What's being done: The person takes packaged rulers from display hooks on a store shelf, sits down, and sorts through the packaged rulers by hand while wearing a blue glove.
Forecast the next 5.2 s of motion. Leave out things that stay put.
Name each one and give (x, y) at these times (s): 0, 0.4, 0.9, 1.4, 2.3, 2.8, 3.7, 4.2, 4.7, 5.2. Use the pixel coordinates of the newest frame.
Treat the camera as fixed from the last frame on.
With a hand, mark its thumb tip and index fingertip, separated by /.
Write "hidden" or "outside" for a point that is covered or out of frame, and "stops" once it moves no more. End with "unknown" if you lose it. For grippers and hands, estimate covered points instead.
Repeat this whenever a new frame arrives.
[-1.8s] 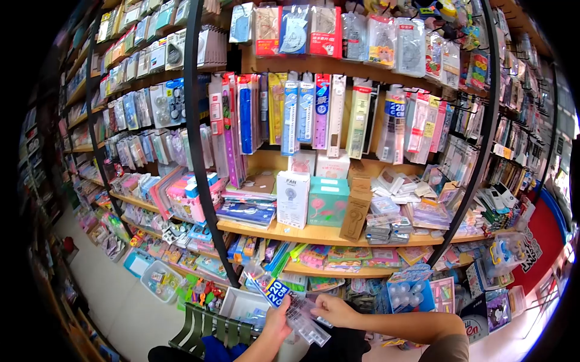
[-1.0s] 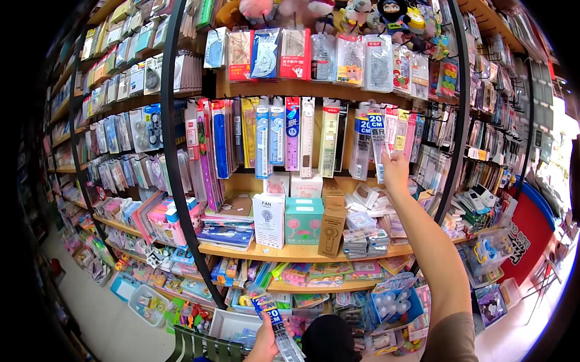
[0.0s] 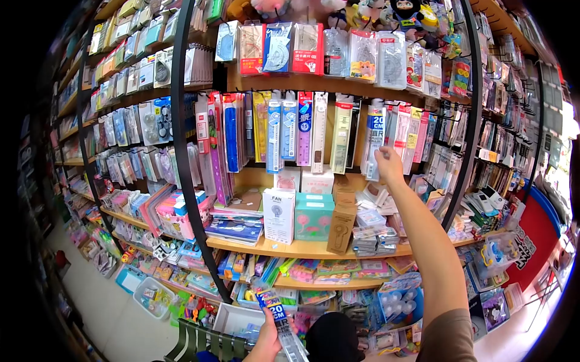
bunch of packaged 20 cm rulers: (284, 329) (280, 324) (277, 320) (285, 324) (284, 321) (269, 316) (278, 326) stops
packaged 20 cm ruler: hidden (284, 330) (297, 304) (401, 147) (384, 142) (372, 141) (372, 141) (372, 141) (372, 141) hidden
packaged 20 cm ruler: hidden hidden hidden hidden hidden (284, 322) (383, 176) (394, 139) (395, 139) (381, 140)
left hand: (262, 309)/(287, 314) (268, 308)/(285, 310) (268, 310)/(279, 309) (279, 312)/(286, 314) (281, 312)/(287, 313) (278, 312)/(282, 312) (258, 310)/(283, 317) stops
right hand: (376, 153)/(381, 153) (292, 325)/(300, 310) (306, 314)/(309, 311) (401, 156)/(407, 143) (382, 151)/(390, 140) (292, 336)/(303, 322) (390, 187)/(390, 178) (404, 147)/(403, 139) (403, 146)/(403, 139) (379, 147)/(389, 135)

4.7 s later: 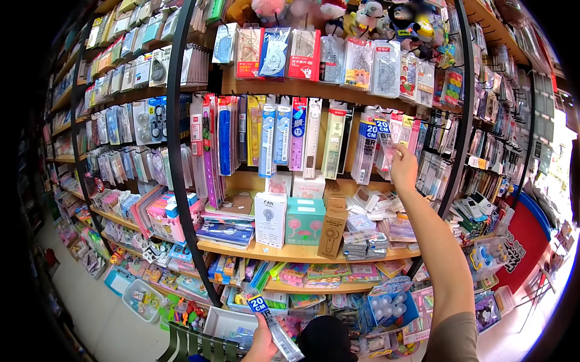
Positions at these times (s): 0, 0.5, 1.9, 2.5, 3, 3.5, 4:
packaged 20 cm ruler: (387, 147) (373, 147) hidden hidden hidden hidden hidden
packaged 20 cm ruler: hidden hidden (373, 165) (386, 147) (380, 148) (362, 146) (362, 146)
left hand: (254, 312)/(279, 320) (254, 311)/(279, 319) (286, 321)/(291, 321) (288, 321)/(292, 321) (289, 320)/(293, 321) (285, 319)/(286, 319) (272, 313)/(281, 317)
right hand: (395, 153)/(395, 147) (371, 154)/(381, 142) (377, 190)/(382, 181) (391, 155)/(395, 147) (382, 157)/(386, 147) (311, 259)/(318, 248) (297, 312)/(302, 310)

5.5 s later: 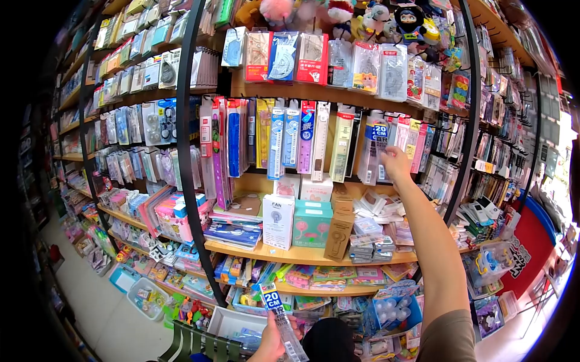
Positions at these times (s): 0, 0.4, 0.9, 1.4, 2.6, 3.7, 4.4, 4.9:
packaged 20 cm ruler: hidden hidden (322, 244) (395, 150) (369, 151) (369, 151) hidden hidden
packaged 20 cm ruler: hidden hidden hidden hidden (292, 320) (389, 153) (372, 150) (372, 150)
left hand: (267, 312)/(291, 320) (275, 314)/(285, 315) (271, 313)/(284, 319) (278, 314)/(290, 320) (272, 312)/(282, 311) outside (241, 360)/(240, 358) outside
right hand: (382, 156)/(389, 149) (312, 273)/(318, 266) (332, 263)/(335, 259) (399, 157)/(402, 147) (299, 321)/(297, 323) (389, 164)/(386, 167) (340, 221)/(342, 217) (276, 334)/(276, 332)

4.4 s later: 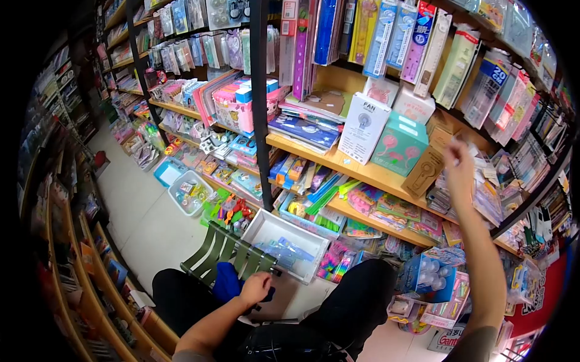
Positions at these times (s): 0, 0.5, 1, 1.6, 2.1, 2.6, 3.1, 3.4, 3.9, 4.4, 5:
green folding stool: (227, 261) (231, 260) (218, 254) (173, 235) stops
blue cloth: (232, 283) (235, 285) (216, 274) (169, 254) stops
bunch of light blue packaged rulers: (283, 252) (283, 252) (283, 252) (283, 252) (283, 252) (283, 252) (283, 252) (270, 252) (267, 256) (273, 253) (279, 248)
left hand: (268, 282)/(268, 280) (266, 305)/(269, 293) (245, 290)/(247, 283) (208, 272)/(204, 265) (257, 262)/(256, 253) (240, 245)/(238, 236) (246, 253)/(245, 242) (249, 256)/(249, 245) (254, 259)/(255, 246) (257, 259)/(257, 247) (263, 218)/(251, 214)
right hand: (446, 153)/(447, 150) (317, 261)/(317, 258) (324, 260)/(326, 255) (323, 259)/(326, 255) (312, 258)/(314, 254) (288, 258)/(293, 253) (281, 253)/(293, 242) (275, 260)/(281, 242) (279, 260)/(279, 251) (280, 259)/(283, 252) (282, 260)/(274, 260)

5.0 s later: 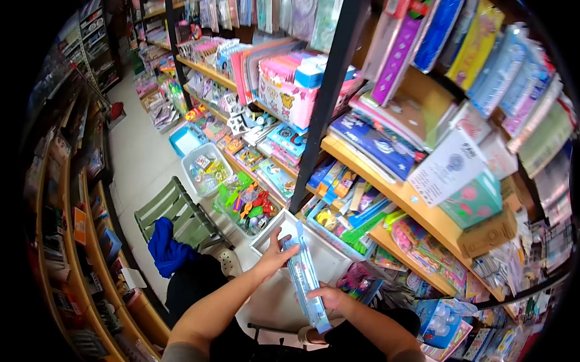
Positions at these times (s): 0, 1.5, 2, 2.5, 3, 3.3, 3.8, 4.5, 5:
green folding stool: (174, 219) (174, 219) (174, 220) (191, 251) (228, 275) (238, 281) (239, 293) stops
blue cloth: (169, 247) (169, 247) (170, 247) (206, 273) (237, 301) (247, 306) (199, 284) (241, 287) (336, 310)
bunch of light blue packaged rulers: (305, 277) (317, 309) (321, 307) (315, 308) (319, 316) (306, 319) (267, 297) (241, 300) (241, 300)
left hand: (298, 247)/(280, 230) (216, 285)/(205, 276) (172, 269)/(158, 264) (218, 295)/(198, 296) (243, 321)/(229, 321) (254, 331)/(243, 328) (170, 291)/(177, 285) (269, 327)/(258, 307) (308, 328)/(305, 317)
right hand: (308, 295)/(296, 289) (315, 307)/(307, 304) (320, 299)/(315, 297) (314, 301)/(308, 299) (321, 313)/(314, 308) (302, 317)/(301, 308) (254, 299)/(270, 281) (274, 303)/(268, 297) (309, 316)/(309, 306)

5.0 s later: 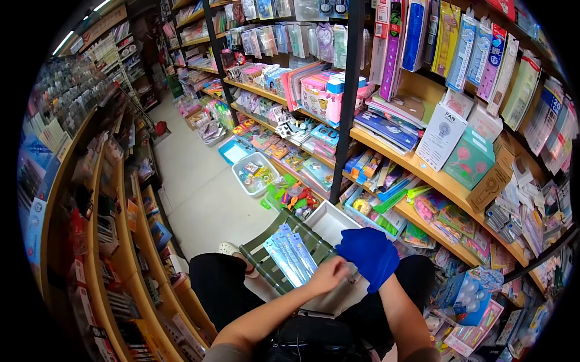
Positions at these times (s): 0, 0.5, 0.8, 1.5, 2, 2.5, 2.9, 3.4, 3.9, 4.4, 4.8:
blue cloth: (369, 255) (362, 265) (358, 269) (361, 258) (373, 250) (365, 258) (348, 268) (341, 270) (348, 261) (349, 263) (361, 256)
light blue packaged ruler: hidden (303, 250) (301, 253) (341, 271) (346, 266) (336, 249) (337, 258) (283, 223) hidden hidden hidden
light blue packaged ruler: hidden hidden hidden hidden hidden hidden hidden hidden (298, 248) (327, 252) (339, 271)
left hand: (346, 273)/(344, 264) (316, 268)/(307, 253) (309, 267)/(298, 254) (341, 282)/(340, 269) (341, 282)/(339, 269) (339, 267)/(335, 254) (337, 244)/(335, 243) (293, 226)/(289, 228) (300, 252)/(285, 242) (327, 255)/(328, 253) (341, 274)/(341, 271)
right hand: (347, 252)/(347, 243) (348, 262)/(353, 258) (344, 263)/(346, 261) (356, 242)/(353, 246) (370, 236)/(362, 233) (341, 255)/(339, 255) (335, 265)/(339, 262) (329, 268)/(331, 268) (338, 258)/(339, 259) (334, 264)/(335, 260) (350, 248)/(348, 249)

